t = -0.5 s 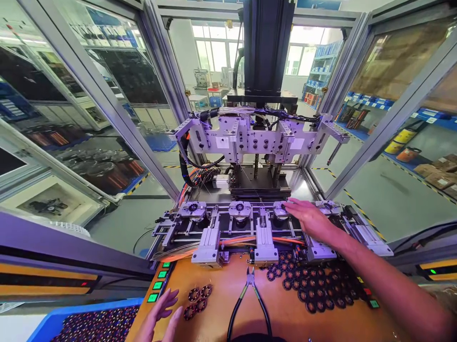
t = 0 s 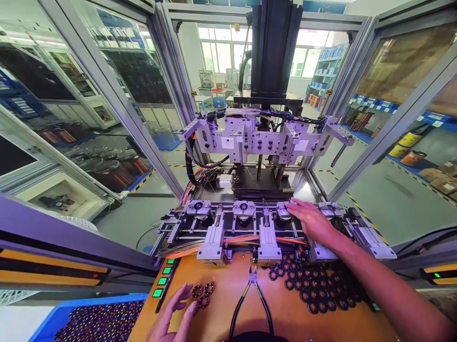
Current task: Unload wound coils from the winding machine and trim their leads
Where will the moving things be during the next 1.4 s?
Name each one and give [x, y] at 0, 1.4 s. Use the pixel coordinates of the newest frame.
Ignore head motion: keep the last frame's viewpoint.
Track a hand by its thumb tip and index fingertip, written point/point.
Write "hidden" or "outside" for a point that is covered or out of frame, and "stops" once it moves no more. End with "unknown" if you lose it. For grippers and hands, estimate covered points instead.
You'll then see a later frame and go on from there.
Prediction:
left hand: [193, 308]/[188, 287] [263, 330]/[270, 307]
right hand: [304, 217]/[284, 211] [271, 323]/[266, 327]

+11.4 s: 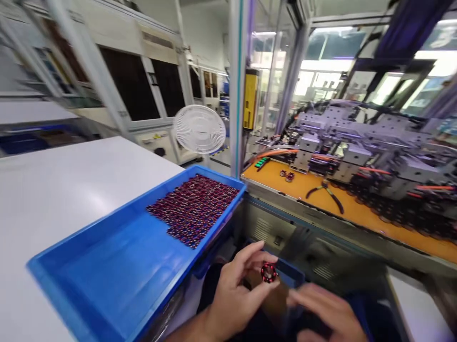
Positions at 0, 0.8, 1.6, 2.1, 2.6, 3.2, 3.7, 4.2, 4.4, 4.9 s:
red copper-wound coil: [268, 273] [295, 286] [304, 289] [302, 293] [319, 317] [310, 307] [312, 315] [306, 310] [306, 312] [313, 319]
left hand: [273, 284]/[263, 245] [297, 301]/[290, 253] [309, 312]/[310, 280] [307, 311]/[307, 284] [319, 336]/[317, 313] [314, 328]/[314, 297] [315, 337]/[315, 301] [313, 341]/[313, 297] outside/[313, 304] outside/[317, 313]
right hand: [301, 322]/[294, 290] [308, 294]/[304, 293] [308, 283]/[314, 297] [310, 294]/[316, 313] [307, 298]/[311, 305] [316, 295]/[321, 305] [316, 307]/[322, 328] [315, 310]/[323, 329] [317, 313]/[325, 337] [331, 320]/[324, 327]

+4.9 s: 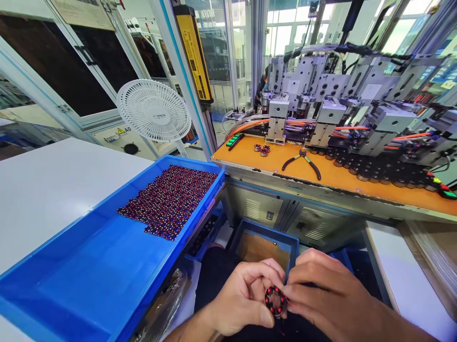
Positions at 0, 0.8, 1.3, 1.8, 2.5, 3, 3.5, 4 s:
red copper-wound coil: [276, 300] [281, 280] [288, 285] [288, 269] [292, 264] [292, 260] [288, 260] [293, 263]
left hand: [271, 332]/[281, 292] [289, 320]/[286, 270] outside/[264, 298] [286, 298]/[280, 279] [292, 294]/[279, 270] [295, 282]/[289, 267] [292, 282]/[285, 261] [280, 264]/[281, 253]
right hand: [291, 300]/[289, 304] [298, 285]/[292, 293] [301, 280]/[298, 291] [307, 270]/[303, 280] [315, 262]/[309, 272] [316, 263]/[311, 273] [301, 269]/[304, 283] [296, 279]/[287, 269]

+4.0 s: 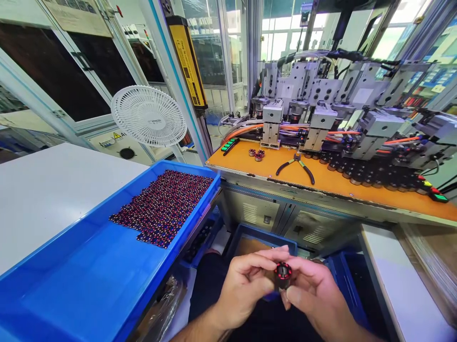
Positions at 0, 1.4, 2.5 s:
red copper-wound coil: [283, 274] [269, 270] [243, 265]
left hand: [270, 274]/[271, 263] [271, 281]/[278, 267] [243, 276]/[249, 271]
right hand: [286, 290]/[277, 279] [317, 270]/[319, 280] [275, 169]/[295, 160]

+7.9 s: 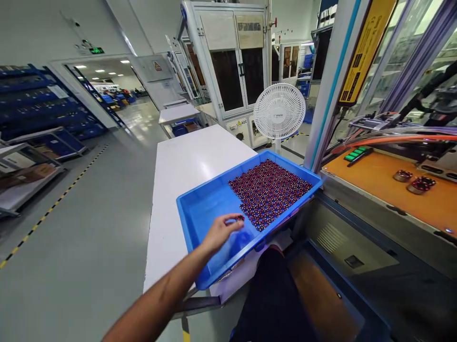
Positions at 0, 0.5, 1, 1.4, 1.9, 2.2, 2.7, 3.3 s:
red copper-wound coil: [239, 221] [232, 204] hidden hidden hidden hidden hidden hidden
red copper-wound coil: [418, 187] [418, 187] [418, 187] [418, 187] [417, 182] [389, 197] outside outside
left hand: [246, 223]/[244, 218] [239, 204]/[238, 201] [243, 207]/[241, 200] [308, 186]/[303, 164] [431, 195]/[420, 172] [414, 203]/[381, 178] outside outside/[455, 325]

